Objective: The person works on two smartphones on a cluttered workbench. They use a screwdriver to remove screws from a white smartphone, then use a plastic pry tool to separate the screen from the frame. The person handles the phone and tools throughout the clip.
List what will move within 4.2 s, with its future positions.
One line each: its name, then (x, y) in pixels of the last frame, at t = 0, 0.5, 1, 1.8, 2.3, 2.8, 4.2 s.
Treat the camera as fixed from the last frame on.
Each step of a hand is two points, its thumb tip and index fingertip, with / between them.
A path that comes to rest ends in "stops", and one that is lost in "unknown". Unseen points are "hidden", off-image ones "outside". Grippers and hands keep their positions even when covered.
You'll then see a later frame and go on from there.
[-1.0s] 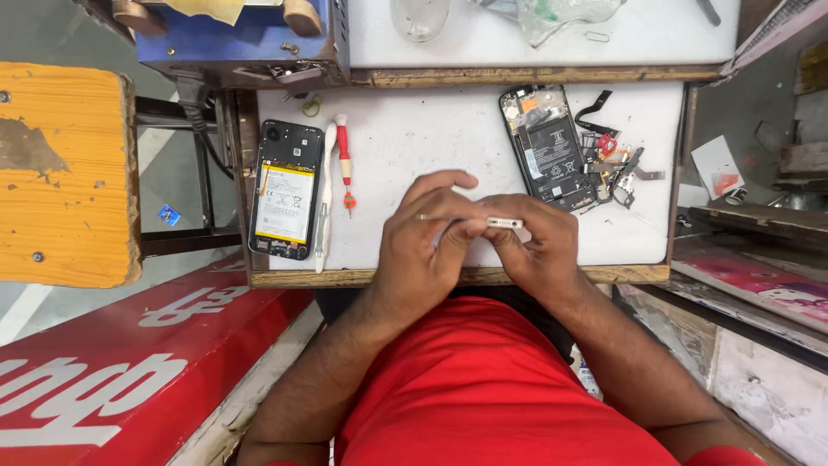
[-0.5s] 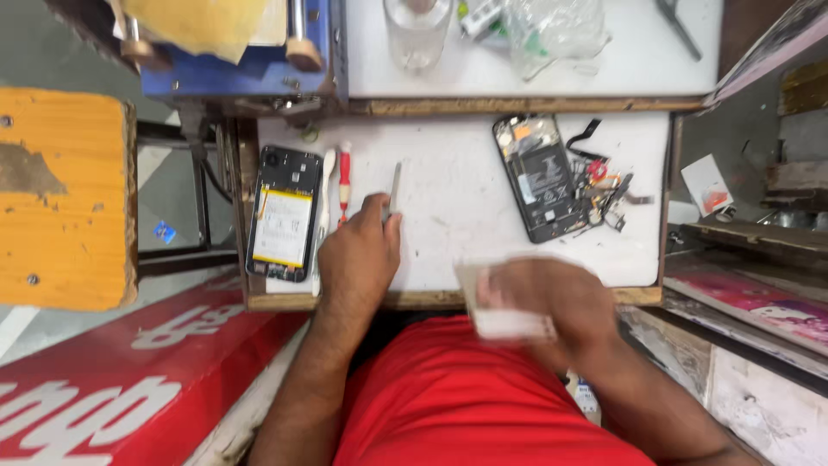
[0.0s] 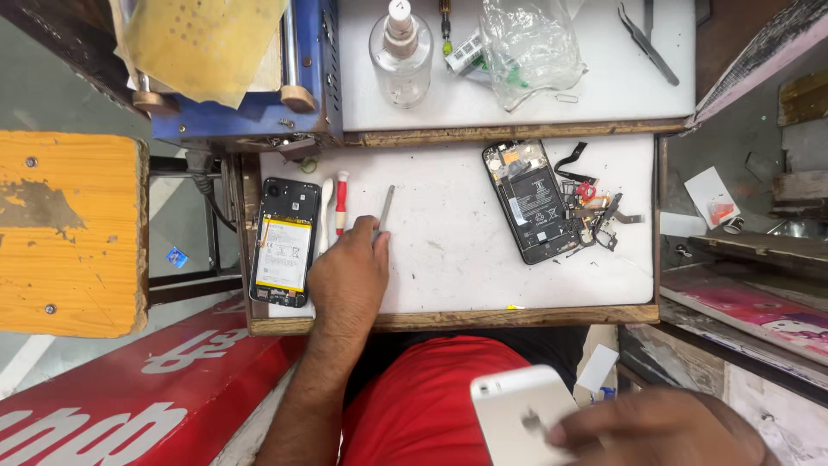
white smartphone: (528, 421) (493, 224) (476, 234) (467, 233) (467, 233) (481, 237) (479, 249)
thin metal pry tool: (384, 217) (383, 221) (382, 225) (382, 225) (382, 225) hidden (388, 250)
clear spray bottle: (401, 57) (401, 57) (439, 304) (455, 277) (456, 278) (411, 55) (391, 70)
left hand: (389, 235)/(371, 220) (450, 94)/(415, 8) (459, 314)/(444, 228) (473, 285)/(465, 232) (474, 280)/(459, 231) (439, 76)/(388, 9) (411, 250)/(407, 235)
right hand: (579, 444)/(570, 430) (479, 224)/(482, 210) (469, 231)/(471, 217) (469, 235)/(467, 218) (465, 233)/(466, 218) (471, 232)/(475, 222) (475, 245)/(480, 234)

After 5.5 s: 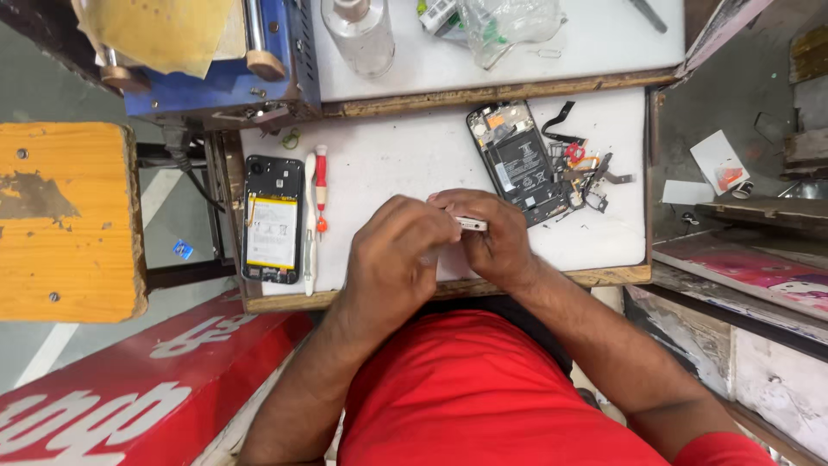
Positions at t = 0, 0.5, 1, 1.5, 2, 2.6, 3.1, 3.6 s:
white smartphone: (466, 224) (466, 220) (478, 217) (479, 218) (476, 214) (481, 211) (490, 205) (497, 184)
left hand: (437, 241)/(450, 231) (433, 242)/(453, 224) (432, 233)/(459, 218) (444, 228)/(462, 217) (442, 226)/(463, 213) (452, 221)/(466, 213) (455, 212)/(467, 207) (347, 200)/(332, 175)
right hand: (463, 214)/(454, 204) (467, 213)/(458, 203) (471, 211)/(468, 198) (478, 212)/(470, 195) (474, 208)/(471, 194) (478, 205)/(476, 191) (476, 200)/(479, 188) (498, 195)/(499, 178)

